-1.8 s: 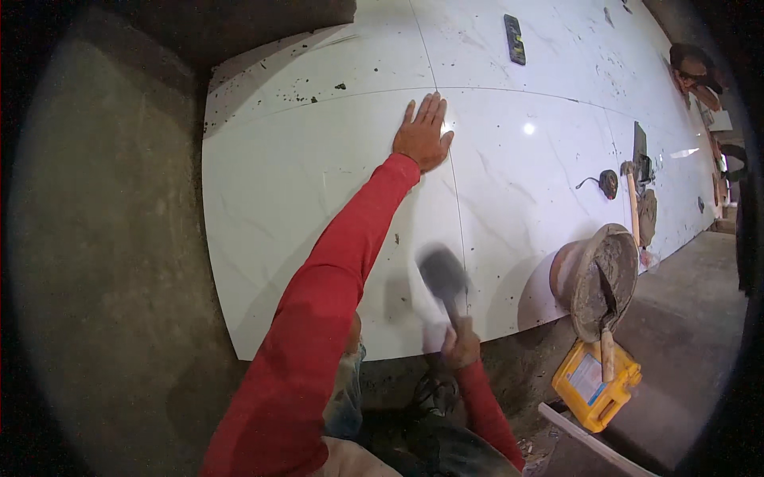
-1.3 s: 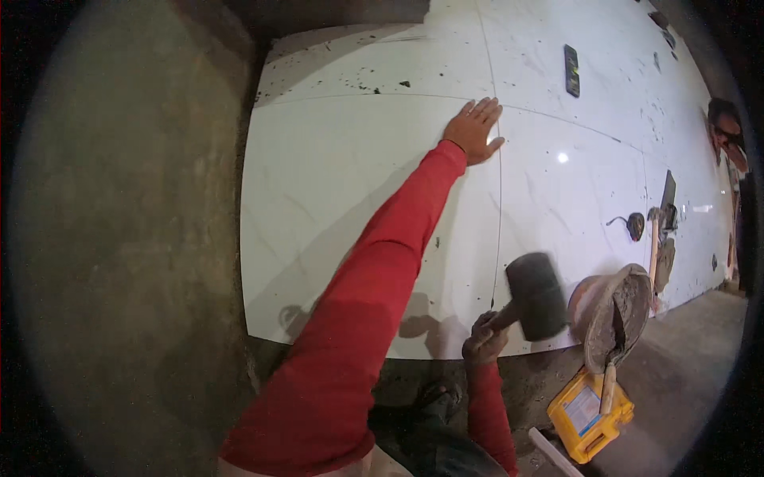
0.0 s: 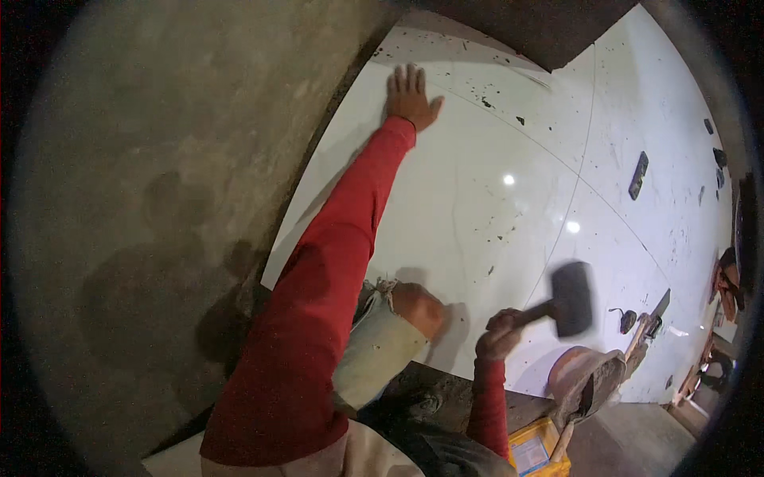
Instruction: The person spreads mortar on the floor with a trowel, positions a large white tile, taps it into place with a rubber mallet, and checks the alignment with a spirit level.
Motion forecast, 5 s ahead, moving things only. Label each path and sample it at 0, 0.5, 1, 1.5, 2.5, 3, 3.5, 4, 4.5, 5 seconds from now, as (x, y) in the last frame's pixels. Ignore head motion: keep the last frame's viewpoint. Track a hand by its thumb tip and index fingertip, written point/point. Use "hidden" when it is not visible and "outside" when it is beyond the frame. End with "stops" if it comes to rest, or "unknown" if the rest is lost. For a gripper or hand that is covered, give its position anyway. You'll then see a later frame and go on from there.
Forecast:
rubber mallet with wooden handle: (544, 310) (512, 280) (489, 298) (476, 297) (447, 333) (570, 285) (688, 258) (536, 235) (438, 224) (513, 330)
right hand: (500, 311)/(501, 311) (491, 323)/(497, 323) (469, 346)/(477, 347) (460, 352)/(470, 353) (434, 380)/(446, 380) (509, 334)/(516, 330) (573, 263)/(569, 247) (637, 395)/(652, 360) (424, 282)/(432, 269) (450, 329)/(447, 323)

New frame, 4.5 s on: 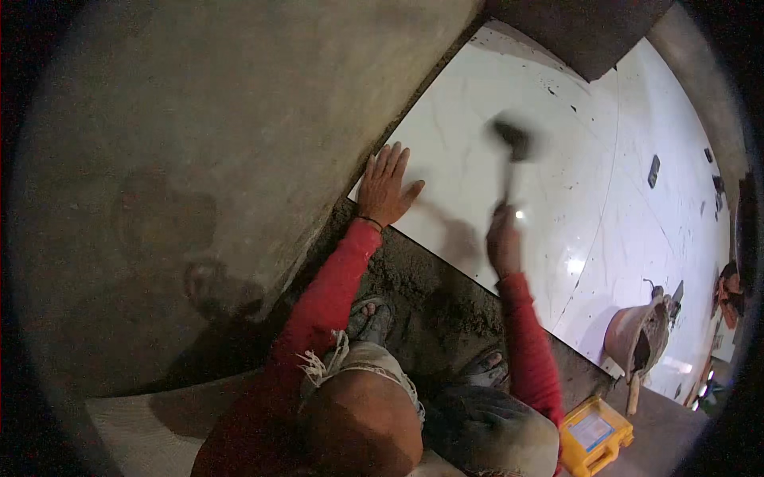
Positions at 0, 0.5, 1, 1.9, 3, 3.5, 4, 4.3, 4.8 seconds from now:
rubber mallet with wooden handle: (510, 169) (591, 241) (550, 218) (539, 209) (530, 260) (528, 296) (520, 292) (527, 298) (617, 405)
left hand: (414, 185)/(399, 151) (406, 189)/(392, 155) (446, 186)/(443, 148) (500, 88)/(493, 62) (580, 208)/(592, 189) (529, 290)/(560, 288) (516, 336)/(544, 320) (512, 345)/(537, 328) (530, 388)/(552, 394)
right hand: (495, 226)/(500, 215) (533, 253)/(526, 254) (516, 264)/(512, 274) (521, 254)/(524, 250) (514, 303)/(508, 303) (508, 349)/(518, 338) (499, 353)/(510, 341) (503, 356)/(513, 344) (563, 406)/(575, 397)

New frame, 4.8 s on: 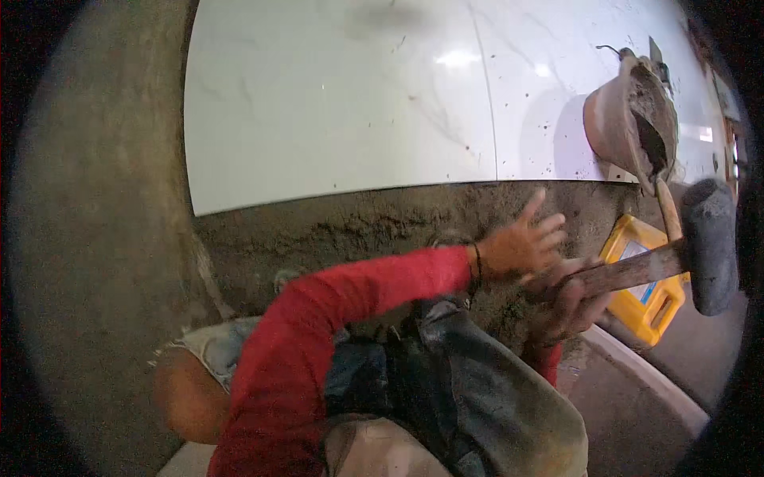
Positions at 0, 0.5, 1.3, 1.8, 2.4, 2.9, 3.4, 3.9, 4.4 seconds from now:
rubber mallet with wooden handle: (663, 261) (688, 268) (457, 187) (477, 185) (463, 82) (425, 54) (425, 0) (458, 54) (427, 186)
left hand: (539, 255)/(572, 253) (566, 287)/(588, 275) (483, 124)/(513, 110) (481, 110)/(504, 88) (440, 10)/outside (317, 6)/outside (276, 40)/(252, 19) (211, 92)/(185, 98) (196, 89)/(178, 98)
right hand: (578, 286)/(594, 261) (648, 297)/(647, 269) (476, 235)/(482, 198) (485, 222)/(496, 189) (478, 133)/(484, 96) (447, 101)/(448, 69) (417, 68)/(438, 26) (451, 124)/(474, 86) (426, 229)/(435, 216)

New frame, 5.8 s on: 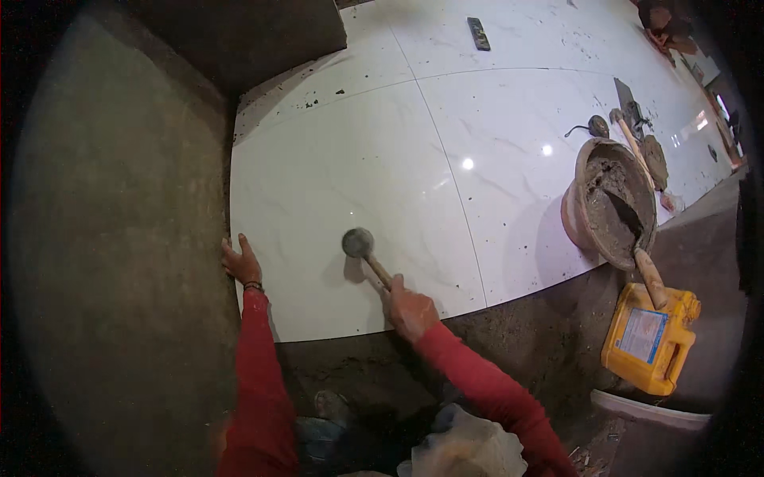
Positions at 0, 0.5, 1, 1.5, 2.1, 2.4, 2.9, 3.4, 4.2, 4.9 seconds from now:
rubber mallet with wooden handle: (371, 261) (343, 219) (351, 191) (404, 164) stops
clear plastic cup of spacers: (670, 203) (670, 203) (670, 203) (670, 203) (665, 205) (663, 207) (673, 150) (451, 157) (400, 221) (392, 202)
left hand: (239, 236)/(222, 239) (237, 237)/(221, 237) (335, 248)/(311, 224) (311, 223)/(287, 196) (249, 282)/(232, 253) (268, 273)/(250, 246) (342, 236)/(332, 197) (471, 166)/(441, 112) (405, 221)/(392, 203) (395, 196)/(376, 181)
right hand: (382, 295)/(395, 290) (370, 257)/(377, 240) (372, 227)/(386, 223) (625, 88)/(621, 86) (655, 170)/(657, 171) (661, 175)/(661, 173) (673, 141)/(673, 134) (482, 178)/(475, 156) (398, 227)/(398, 214) (396, 194)/(396, 187)

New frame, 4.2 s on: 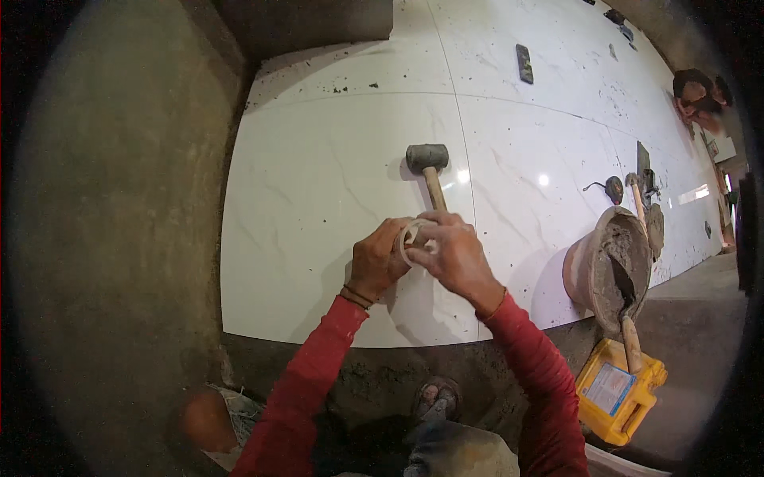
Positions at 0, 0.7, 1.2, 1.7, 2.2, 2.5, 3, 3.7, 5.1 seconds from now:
clear plastic cup of spacers: (415, 241) (411, 217) (390, 206) (384, 200) (389, 201) (394, 208) (389, 245) (400, 265) (409, 265)
small red tile spacer: hidden (410, 211) (441, 165) (464, 99) (461, 97) stops
small tile spacer: hidden hidden hidden hidden hidden hidden hidden (402, 269) (480, 310)
left hand: (425, 245)/(416, 223) (418, 216)/(402, 194) (404, 206)/(384, 188) (396, 206)/(374, 191) (397, 207)/(373, 189) (395, 205)/(377, 186) (398, 245)/(393, 224) (406, 270)/(393, 246) (416, 266)/(399, 246)
right hand: (418, 252)/(421, 238) (424, 216)/(424, 208) (453, 168)/(453, 167) (469, 99)/(473, 104) (462, 95)/(470, 96) (413, 174)/(417, 168) (403, 249)/(402, 240) (413, 273)/(421, 267) (480, 311)/(490, 316)

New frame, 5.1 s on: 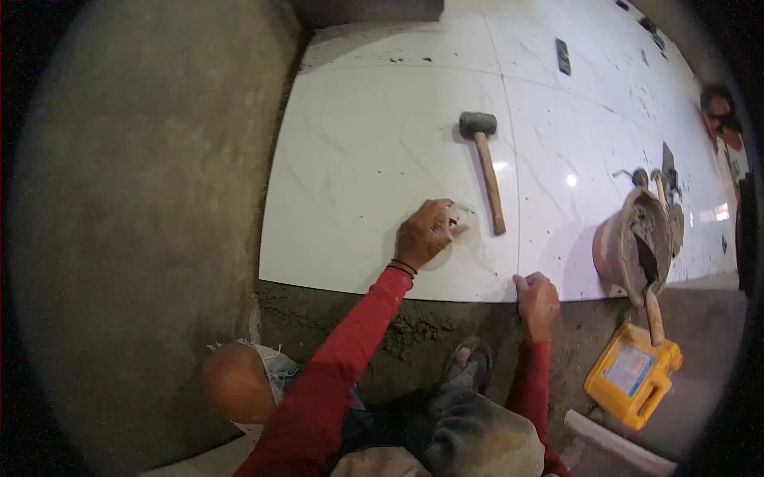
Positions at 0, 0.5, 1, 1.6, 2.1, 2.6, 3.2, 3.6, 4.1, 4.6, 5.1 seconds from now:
clear plastic cup of spacers: (457, 223) (463, 232) (451, 223) (438, 182) (418, 171) (416, 174) (413, 174) (407, 170) (366, 147) stops
small dark tile spacer: hidden hidden (457, 220) (472, 155) (495, 70) (485, 73) (490, 68) stops
small tile spacer: hidden hidden hidden hidden hidden hidden hidden hidden (349, 71) (331, 65) (327, 65)
left hand: (464, 224)/(450, 203) (463, 234)/(460, 217) (458, 225)/(450, 202) (444, 185)/(427, 166) (426, 172)/(406, 159) (426, 176)/(404, 161) (422, 180)/(409, 161) (416, 172)/(402, 157) (371, 157)/(350, 147) (371, 145)/(360, 146) (368, 144)/(356, 145)
right hand: (518, 277)/(527, 284) (467, 237)/(464, 229) (462, 227)/(463, 224) (487, 153)/(490, 151) (502, 73)/(501, 71) (493, 73)/(493, 73) (432, 173)/(429, 166) (412, 167)/(409, 162) (348, 71)/(354, 70) (330, 66)/(332, 65) (328, 68)/(333, 65)

